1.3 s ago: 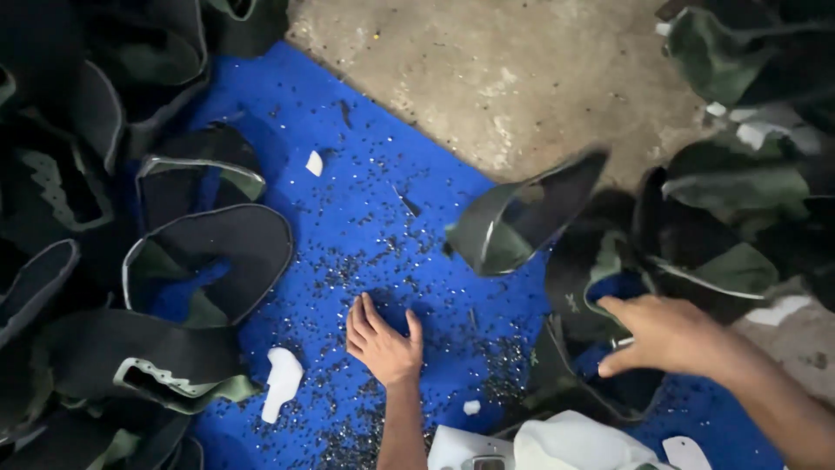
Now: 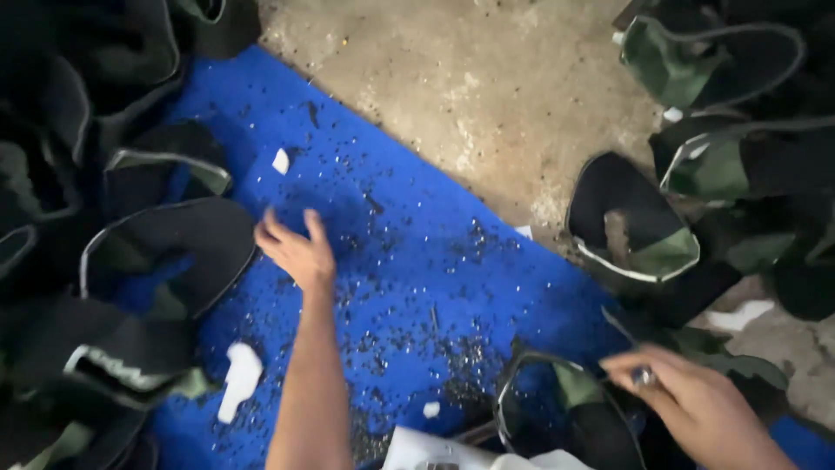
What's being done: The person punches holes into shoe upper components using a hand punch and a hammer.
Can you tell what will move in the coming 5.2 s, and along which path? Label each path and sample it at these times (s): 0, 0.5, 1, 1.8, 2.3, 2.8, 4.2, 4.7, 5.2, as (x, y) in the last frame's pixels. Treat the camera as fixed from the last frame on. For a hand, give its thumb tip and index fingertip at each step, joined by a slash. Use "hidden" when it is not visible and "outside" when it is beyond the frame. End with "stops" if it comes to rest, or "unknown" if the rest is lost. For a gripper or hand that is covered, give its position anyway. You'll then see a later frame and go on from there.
small metal scissors: (631, 355) outside outside outside (575, 210) hidden (648, 443) hidden hidden
black shoe upper with green lining: hidden outside (423, 12) (485, 202) stops
black shoe upper with green lining: hidden outside outside outside (532, 162) (592, 181) stops
left hand: (315, 218)/(274, 214) (324, 198)/(273, 190) (320, 204)/(267, 199) (322, 206)/(276, 205) (309, 194)/(262, 194) (315, 187)/(268, 187) (382, 244)/(357, 210) (435, 249)/(411, 208) (432, 257)/(406, 216)
right hand: (623, 388)/(614, 373) outside unknown

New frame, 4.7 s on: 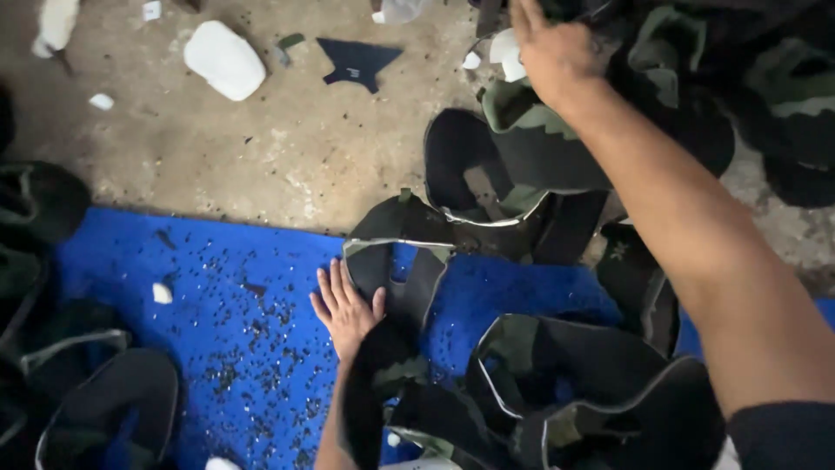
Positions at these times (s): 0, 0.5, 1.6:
black shoe upper with green lining: (574, 141) hidden (554, 275)
left hand: (382, 286)/(340, 259) (384, 293)/(341, 266) (443, 250)/(425, 219)

